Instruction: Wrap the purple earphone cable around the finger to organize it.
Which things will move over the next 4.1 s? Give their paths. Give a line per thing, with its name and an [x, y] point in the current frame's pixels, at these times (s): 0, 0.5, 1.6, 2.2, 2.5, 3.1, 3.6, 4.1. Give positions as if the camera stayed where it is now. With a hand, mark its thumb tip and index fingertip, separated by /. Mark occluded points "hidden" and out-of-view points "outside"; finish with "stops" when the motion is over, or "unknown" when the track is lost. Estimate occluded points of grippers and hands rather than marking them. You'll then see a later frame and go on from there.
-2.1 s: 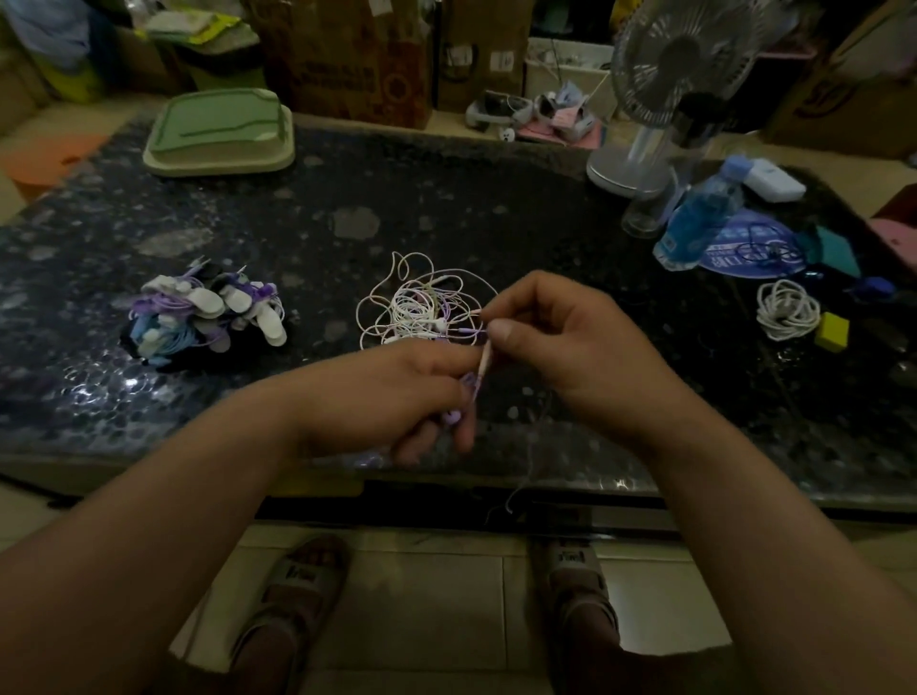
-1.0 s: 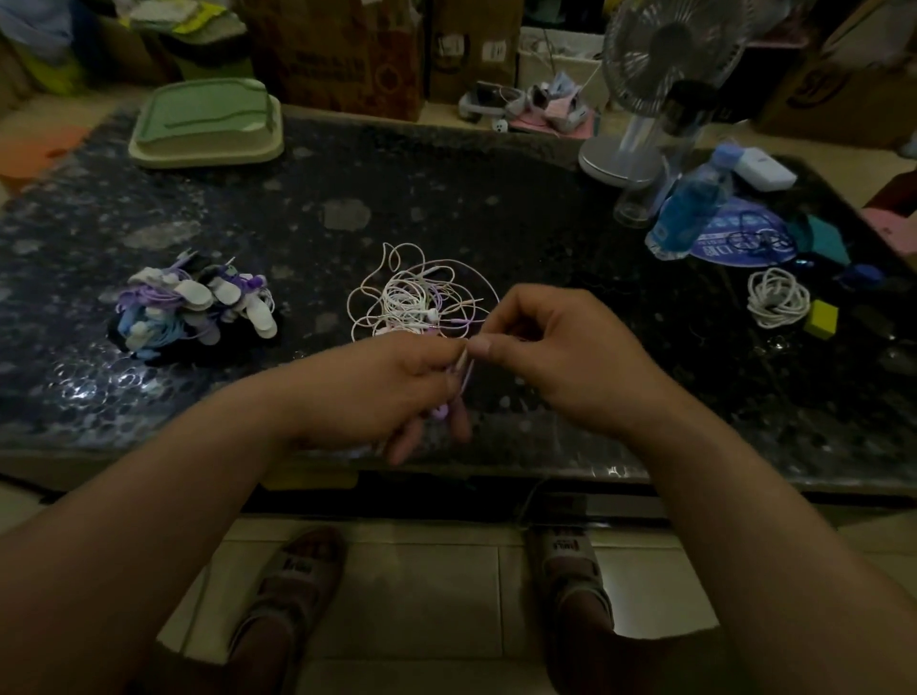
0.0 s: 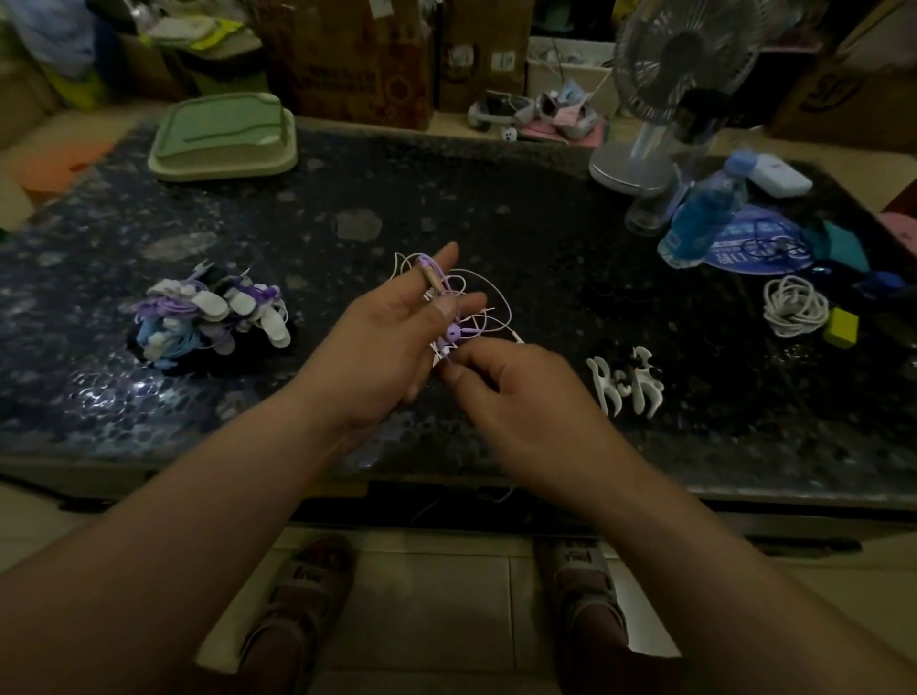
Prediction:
purple earphone cable: [443, 304] [456, 316] [479, 297] [492, 342] [496, 369] [494, 374] [507, 381] [483, 301]
left hand: [448, 297]/[454, 247] [459, 321]/[482, 289] [490, 319]/[520, 266] [475, 369]/[515, 377] [495, 401]/[510, 407] [502, 358]/[528, 382] [516, 367]/[528, 399] [486, 288]/[534, 304]
right hand: [449, 361]/[443, 388] [470, 341]/[475, 351] [493, 339]/[482, 369] [500, 339]/[512, 346] [499, 359]/[506, 356] [514, 327]/[520, 334] [508, 329]/[516, 333] [497, 325]/[484, 347]

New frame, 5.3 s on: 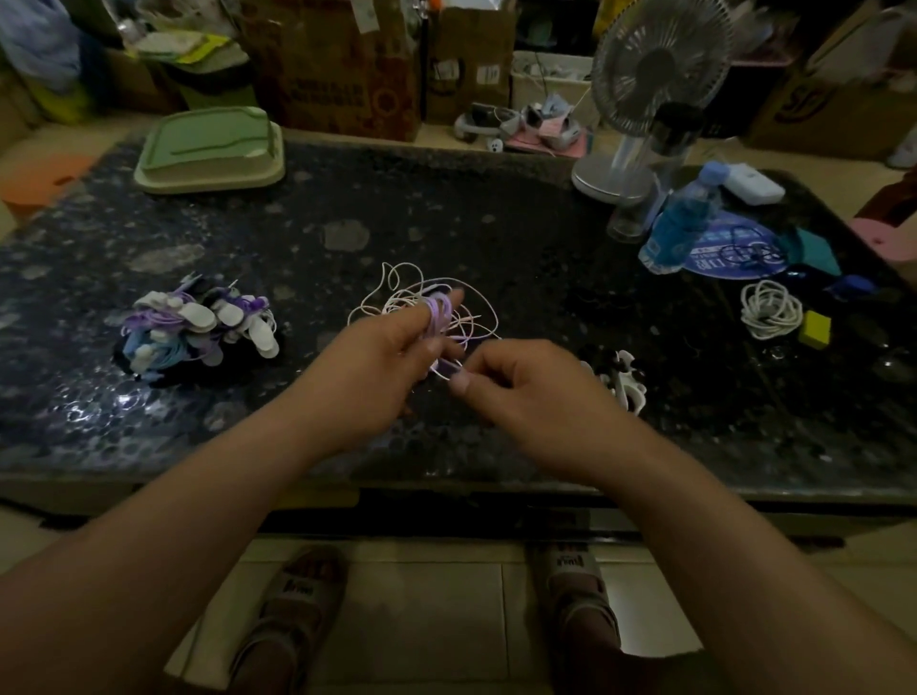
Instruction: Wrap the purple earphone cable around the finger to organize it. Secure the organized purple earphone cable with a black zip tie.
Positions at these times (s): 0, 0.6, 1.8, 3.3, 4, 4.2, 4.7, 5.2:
purple earphone cable: [440, 318] [481, 336] [475, 349] [502, 332] [528, 339] [528, 341] [495, 312] [504, 300]
left hand: [443, 335]/[472, 312] [496, 343]/[534, 344] [488, 337]/[505, 358] [491, 319]/[484, 337] [520, 324]/[517, 346] [521, 328]/[515, 349] [487, 296]/[485, 319] [497, 296]/[505, 309]
right hand: [454, 381]/[463, 405] [499, 331]/[478, 345] [510, 324]/[486, 348] [580, 379]/[599, 358] [613, 342]/[639, 347] [591, 343]/[604, 334] [543, 334]/[548, 320] [537, 343]/[523, 346]

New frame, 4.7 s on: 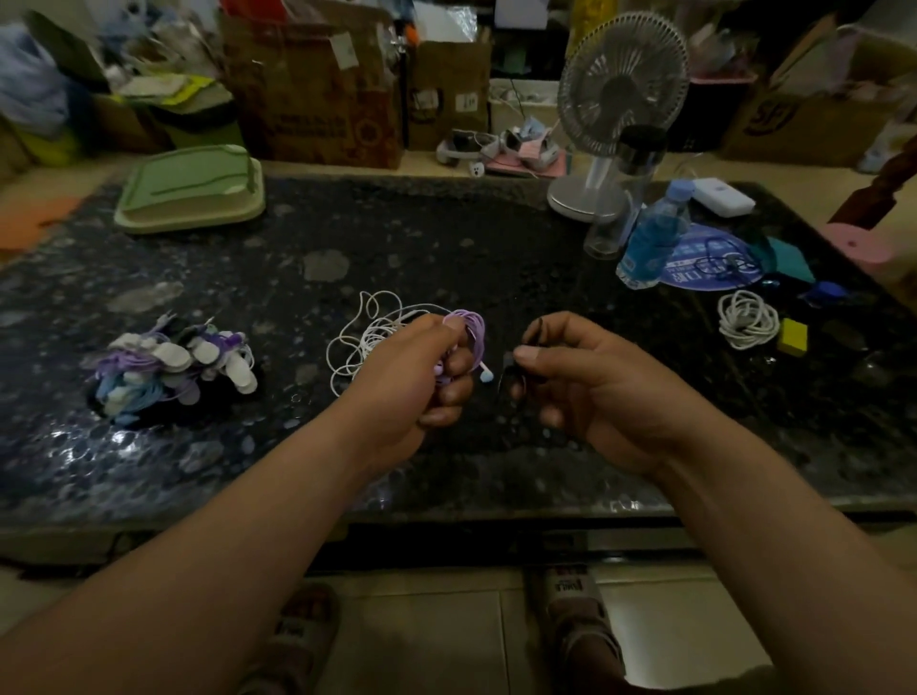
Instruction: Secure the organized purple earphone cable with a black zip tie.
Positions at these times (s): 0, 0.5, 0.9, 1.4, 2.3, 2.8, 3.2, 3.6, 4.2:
purple earphone cable: [466, 340] [473, 327] [492, 339] [482, 338] [483, 352] [473, 338] [467, 344] [454, 362] [466, 350]
black cable clip: [517, 365] [506, 373] [505, 380] [505, 373] [516, 378] [506, 356] [504, 362] [479, 379] [499, 362]
left hand: [458, 324]/[455, 348] [466, 324]/[475, 336] [487, 330]/[489, 344] [479, 326]/[479, 342] [502, 359]/[498, 369] [472, 351]/[486, 348] [463, 370]/[485, 356] [460, 379]/[467, 377] [459, 370]/[470, 365]
right hand: [512, 360]/[517, 346] [507, 370]/[495, 372] [495, 369]/[483, 372] [495, 362]/[488, 361] [497, 355]/[476, 361] [476, 369]/[467, 340] [478, 365]/[475, 353] [472, 385]/[468, 373] [466, 360]/[473, 363]

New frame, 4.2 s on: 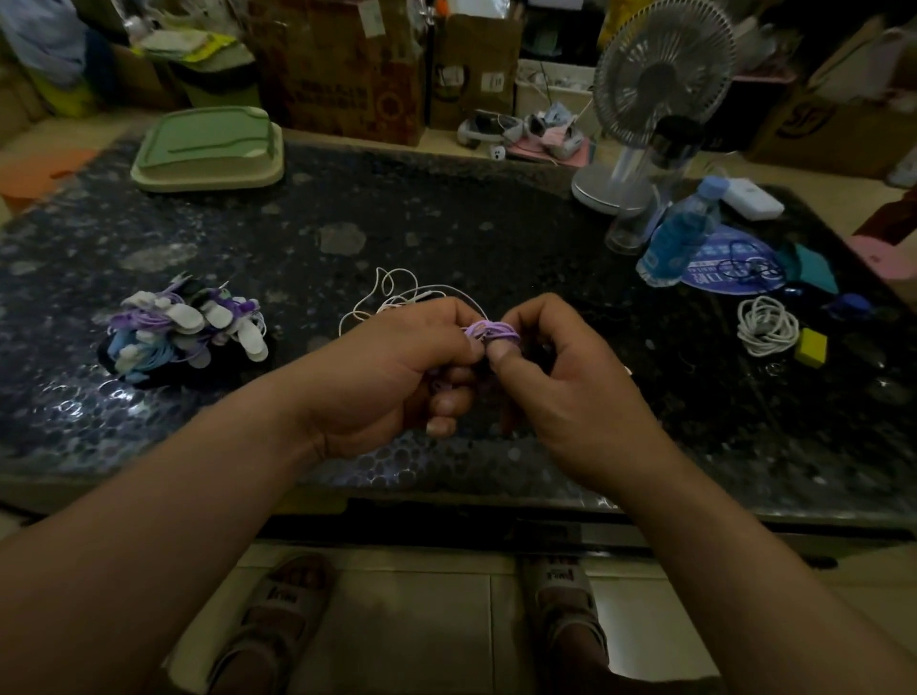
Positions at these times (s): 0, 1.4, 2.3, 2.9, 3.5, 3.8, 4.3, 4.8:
purple earphone cable: [489, 332] [485, 323] [457, 308] [450, 304] [459, 334] stops
black cable clip: [521, 348] [512, 342] [472, 336] [466, 328] [481, 343] [482, 346] [503, 335] [503, 350]
left hand: [480, 352]/[492, 349] [485, 329]/[503, 331] [446, 318]/[478, 301] [444, 316]/[458, 307] [468, 341]/[466, 335] [461, 344]/[470, 338] [487, 337]/[489, 335] [487, 340]/[484, 341]
right hand: [488, 343]/[495, 347] [488, 345]/[497, 341] [462, 352]/[472, 330] [469, 344]/[473, 326] [470, 363]/[480, 345] [471, 361]/[475, 343] [475, 325]/[486, 310] [485, 369]/[499, 349]

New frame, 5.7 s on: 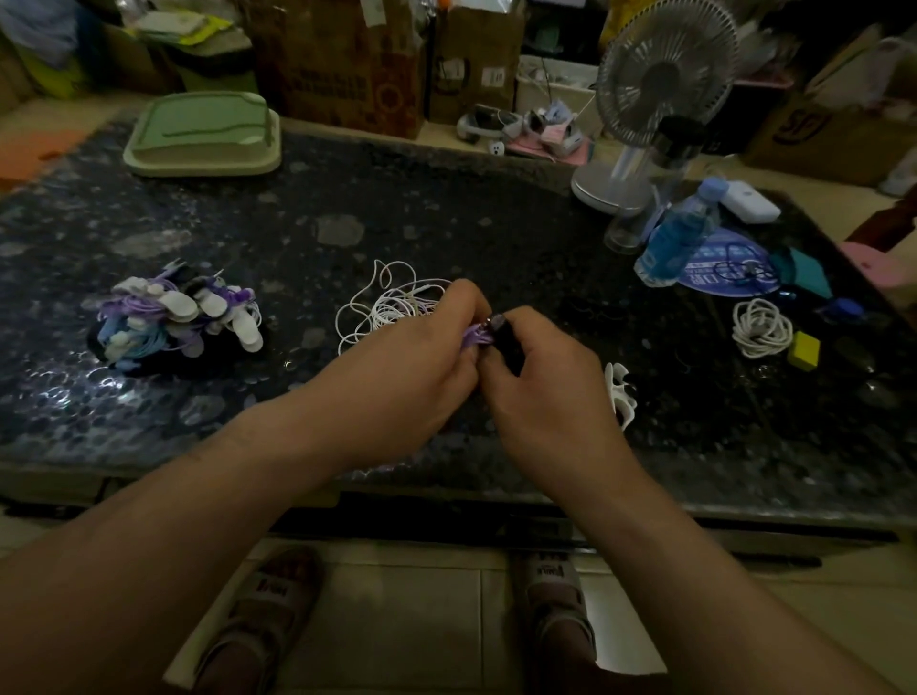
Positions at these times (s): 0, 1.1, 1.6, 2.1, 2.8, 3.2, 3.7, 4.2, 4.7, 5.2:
purple earphone cable: [476, 337] [480, 352] [482, 362] [464, 351] [460, 354] [460, 354] [458, 358] [442, 324] [464, 349] hidden
black cable clip: [504, 341] [480, 372] [478, 378] [455, 364] [457, 373] [456, 368] [455, 366] [444, 315] [441, 348] [449, 389]
left hand: [481, 346]/[487, 337] [462, 349]/[472, 327] [467, 360]/[474, 345] [445, 361]/[455, 349] [479, 383]/[466, 361] [476, 387]/[456, 371] [462, 391]/[466, 370] [458, 337]/[478, 293] [453, 326]/[489, 320] [470, 342]/[504, 357]
right hand: [480, 342]/[475, 348] [497, 346]/[468, 347] [495, 361]/[474, 347] [459, 368]/[469, 338] [468, 353]/[467, 352] [499, 324]/[494, 340] [511, 327]/[500, 338] [487, 336]/[487, 353] [488, 359]/[492, 377] [466, 366]/[478, 374]

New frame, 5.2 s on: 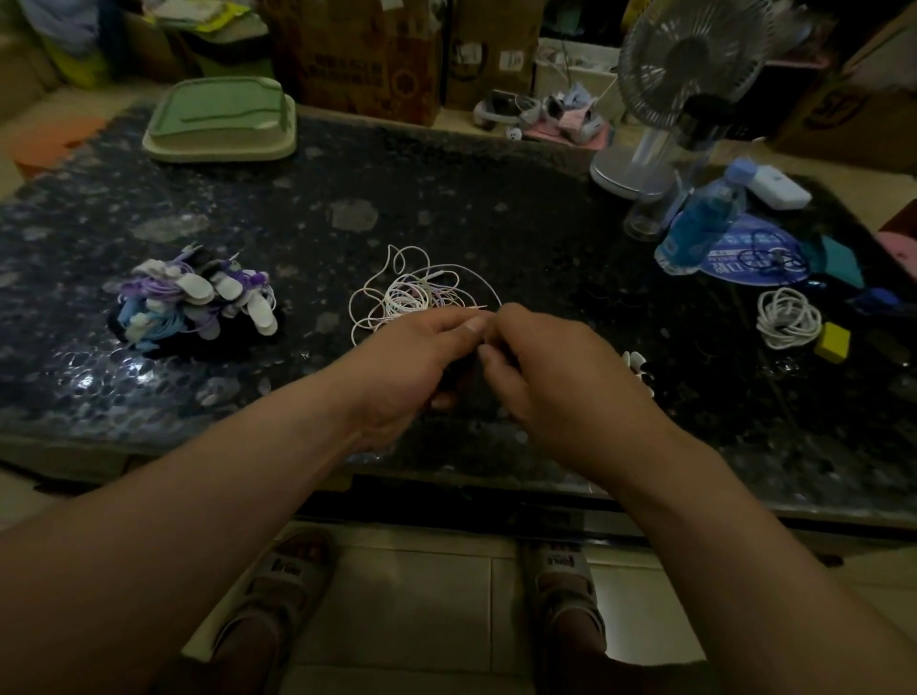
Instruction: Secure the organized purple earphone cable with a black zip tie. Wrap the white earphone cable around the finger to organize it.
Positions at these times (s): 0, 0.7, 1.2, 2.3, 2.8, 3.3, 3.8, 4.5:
purple earphone cable: hidden hidden hidden [317, 305] [214, 347] [222, 347] [231, 347] [231, 347]
black cable clip: [461, 373] [491, 373] [494, 376] [314, 308] [206, 350] [217, 350] [229, 351] [229, 351]
tangled white earphone cables: [408, 295] [408, 295] [408, 295] [408, 295] [408, 295] [408, 295] [416, 310] [426, 311]
left hand: [483, 326]/[518, 341] [484, 330]/[508, 292] [481, 338]/[499, 297] [296, 293]/[336, 296] [104, 280]/[132, 303] [219, 253]/[241, 268] [409, 335]/[380, 321] [405, 329]/[418, 325]
right hand: [478, 350]/[490, 358] [480, 325]/[507, 349] [486, 321]/[511, 349] [337, 312]/[332, 294] [230, 351]/[234, 339] [360, 288]/[350, 280] [458, 325]/[446, 310] [444, 331]/[441, 320]

